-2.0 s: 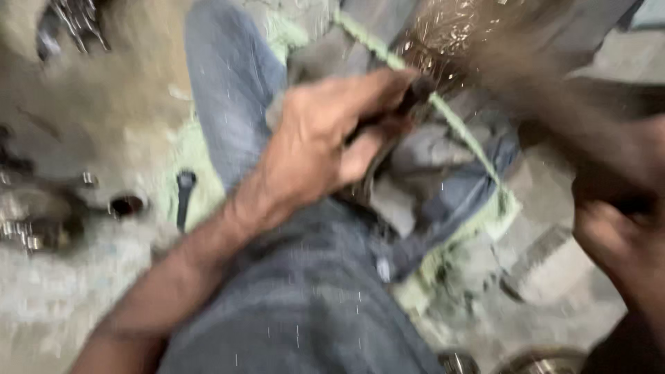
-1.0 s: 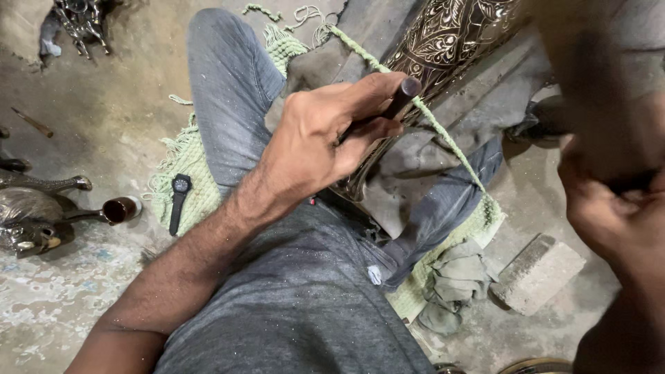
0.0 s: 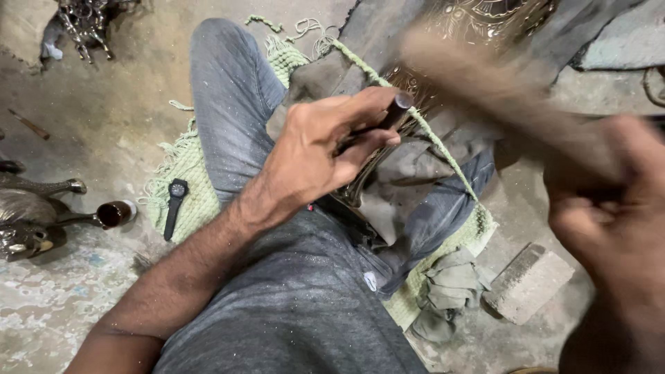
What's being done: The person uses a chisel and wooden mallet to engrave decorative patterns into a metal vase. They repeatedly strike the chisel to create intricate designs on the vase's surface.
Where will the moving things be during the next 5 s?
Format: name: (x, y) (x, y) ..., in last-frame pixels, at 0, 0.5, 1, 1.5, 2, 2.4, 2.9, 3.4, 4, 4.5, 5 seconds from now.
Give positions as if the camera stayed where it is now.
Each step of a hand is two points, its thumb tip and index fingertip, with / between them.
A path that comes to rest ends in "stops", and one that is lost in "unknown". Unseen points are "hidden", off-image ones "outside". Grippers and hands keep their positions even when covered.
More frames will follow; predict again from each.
dark steel chisel: (387, 121) (389, 118) (391, 119) (390, 121) (389, 117) (383, 125) (384, 117) (374, 116) (313, 101) (455, 142) (461, 162)
wooden mallet stick: (514, 109) (586, 89) (591, 79) (645, 114) (644, 81) (565, 84) (638, 83) (598, 85) (457, 102) (565, 249) (582, 214)
left hand: (389, 137)/(402, 102) (378, 131)/(400, 89) (368, 131)/(399, 89) (386, 143)/(393, 102) (377, 134)/(394, 98) (383, 144)/(391, 104) (359, 131)/(388, 92) (375, 130)/(382, 96) (349, 108)/(355, 82) (433, 160)/(483, 120) (444, 164)/(499, 157)
right hand: (563, 193)/(570, 163) (566, 156)/(573, 144) (547, 160)/(562, 139) (555, 146)/(562, 139) (570, 110)/(573, 118) (553, 146)/(568, 144) (573, 142)/(586, 123) (572, 148)/(575, 146) (558, 157)/(556, 137) (434, 208)/(466, 194) (475, 240)/(512, 241)

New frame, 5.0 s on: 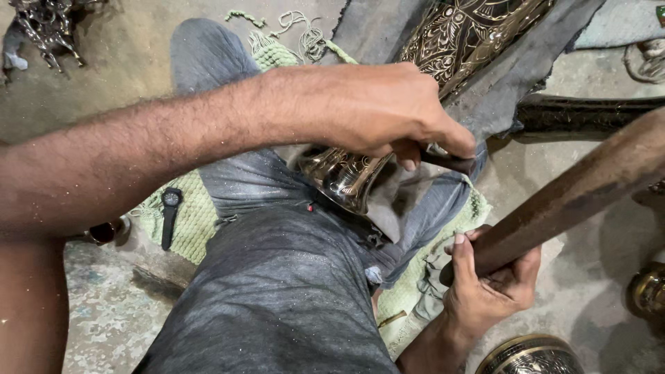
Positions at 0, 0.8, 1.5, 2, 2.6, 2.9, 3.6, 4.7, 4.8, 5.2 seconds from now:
dark steel chisel: (442, 160) (436, 164) (429, 150) (337, 111) (339, 117) (341, 113) (342, 114) (344, 107) (344, 109) (345, 118)
wooden mallet stick: (561, 203) (498, 210) (503, 201) (564, 106) (507, 87) (559, 20) (578, 9) (473, 62) (457, 80) (451, 89)
left hand: (425, 163)/(478, 153) (411, 169)/(460, 159) (418, 158)/(461, 143) (348, 131)/(346, 97) (344, 132)/(340, 92) (345, 130)/(341, 94) (343, 128)/(340, 92) (342, 127)/(342, 93) (344, 128)/(343, 100) (343, 130)/(347, 108)
right hand: (461, 234)/(497, 233) (456, 252)/(492, 226) (472, 252)/(513, 225) (473, 191)/(482, 189) (587, 139)/(590, 115) (563, 109)/(560, 84) (559, 121)/(554, 96) (553, 118)/(555, 110) (558, 119)/(560, 111) (548, 122)/(543, 110)

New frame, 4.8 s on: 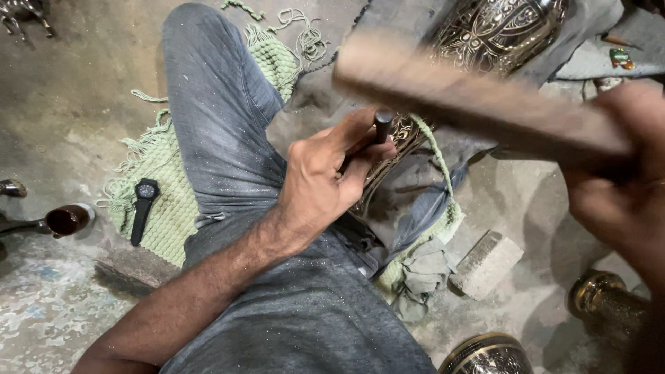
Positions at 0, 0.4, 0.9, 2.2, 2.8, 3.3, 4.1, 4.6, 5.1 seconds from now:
dark steel chisel: (381, 129) (383, 139) (380, 129) (382, 134) (379, 134) (379, 130) (375, 140) (373, 133) (357, 146)
wooden mallet stick: (483, 107) (483, 117) (473, 102) (510, 99) (495, 104) (597, 76) (467, 122) (457, 111) (442, 117)
right hand: (578, 157)/(581, 149) (575, 161)/(573, 151) (567, 159)/(568, 139) (560, 166)/(563, 146) (562, 157)/(561, 141) (552, 153)/(555, 126) (552, 163)/(550, 130) (544, 157)/(543, 129) (545, 144)/(538, 126)

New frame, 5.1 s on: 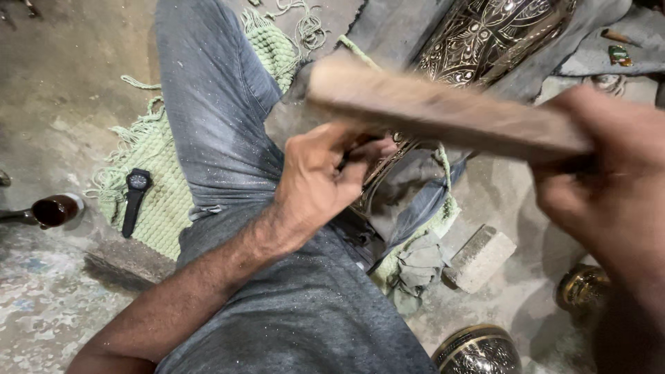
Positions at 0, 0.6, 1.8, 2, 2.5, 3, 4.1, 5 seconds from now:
dark steel chisel: (366, 139) (383, 125) (379, 125) (382, 129) (352, 78) (456, 158) (452, 161) (369, 101)
wooden mallet stick: (452, 112) (510, 95) (489, 79) (493, 98) (532, 85) (492, 167) (550, 202) (528, 175)
left hand: (377, 141)/(386, 124) (382, 146)/(386, 117) (388, 145)/(382, 117) (391, 151)/(385, 113) (376, 109)/(372, 79) (438, 168)/(483, 145) (434, 170)/(477, 148) (378, 124)/(375, 85)
right hand: (557, 143)/(551, 124) (555, 148)/(558, 120) (571, 148)/(580, 124) (581, 148)/(587, 120) (561, 158)/(573, 135) (493, 224)/(509, 209) (527, 241)/(533, 242) (451, 213)/(467, 210)

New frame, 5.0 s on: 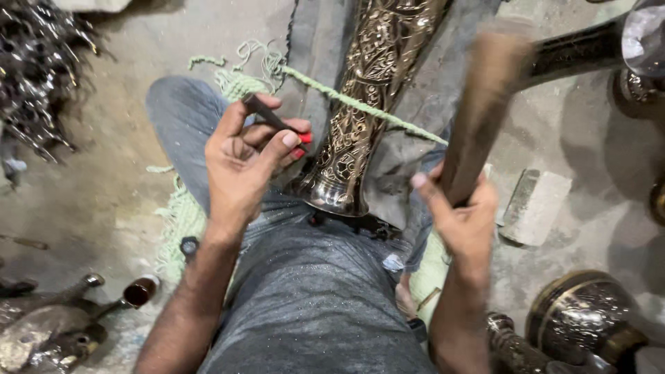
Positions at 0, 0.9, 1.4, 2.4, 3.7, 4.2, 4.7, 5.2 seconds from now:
dark steel chisel: (272, 119) (290, 112) (273, 107) (342, 120) (292, 96) (322, 133) (337, 155) (333, 151)
wooden mallet stick: (478, 119) (410, 163) (523, 197) (560, 114) (462, 155) (461, 149) (448, 128) (451, 95)
engraved black and gold metal vase: (369, 83) (369, 83) (369, 83) (369, 83) (375, 66) (359, 96) stops
left hand: (290, 135)/(273, 104) (314, 117)/(290, 99) (295, 116)/(274, 92) (348, 143)/(352, 102) (318, 110)/(295, 80) (331, 156)/(328, 116) (333, 173)/(337, 130) (332, 169)/(329, 135)
right hand: (419, 184)/(434, 176) (358, 217)/(391, 203) (408, 212)/(433, 203) (469, 190)/(484, 169) (366, 210)/(397, 186) (411, 219)/(417, 202) (499, 176)/(505, 154) (512, 160)/(515, 131)

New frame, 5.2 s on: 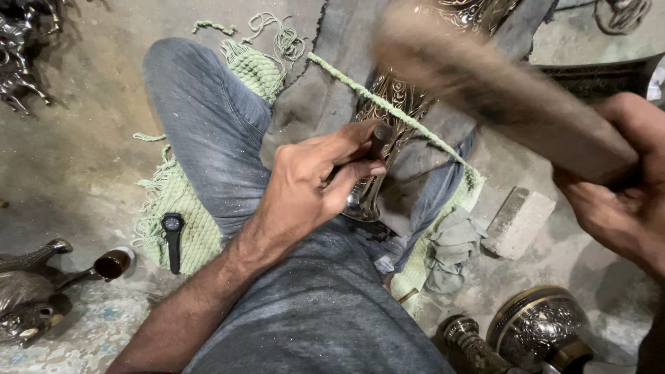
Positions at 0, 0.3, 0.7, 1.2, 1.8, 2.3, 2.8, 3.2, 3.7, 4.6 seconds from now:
dark steel chisel: (376, 145) (375, 154) (373, 155) (379, 147) (375, 156) (384, 149) (417, 163) (417, 158) (426, 163) (418, 167)
wooden mallet stick: (504, 99) (484, 146) (485, 145) (519, 118) (476, 148) (475, 133) (470, 116) (487, 138) (493, 143) (490, 160)
left hand: (371, 164)/(374, 128) (375, 164)/(381, 137) (370, 163)/(379, 138) (365, 160)/(379, 133) (370, 163)/(381, 138) (386, 166)/(394, 141) (379, 173)/(423, 144) (404, 172)/(426, 138) (412, 177)/(435, 144) (405, 175)/(419, 151)
right hand: (559, 175)/(568, 146) (557, 182)/(557, 155) (562, 179)/(568, 148) (559, 180)/(564, 149) (571, 194)/(568, 164) (547, 181)/(555, 160) (536, 156)/(541, 152) (542, 175)/(545, 163) (546, 190)/(550, 179) (554, 200)/(560, 185)

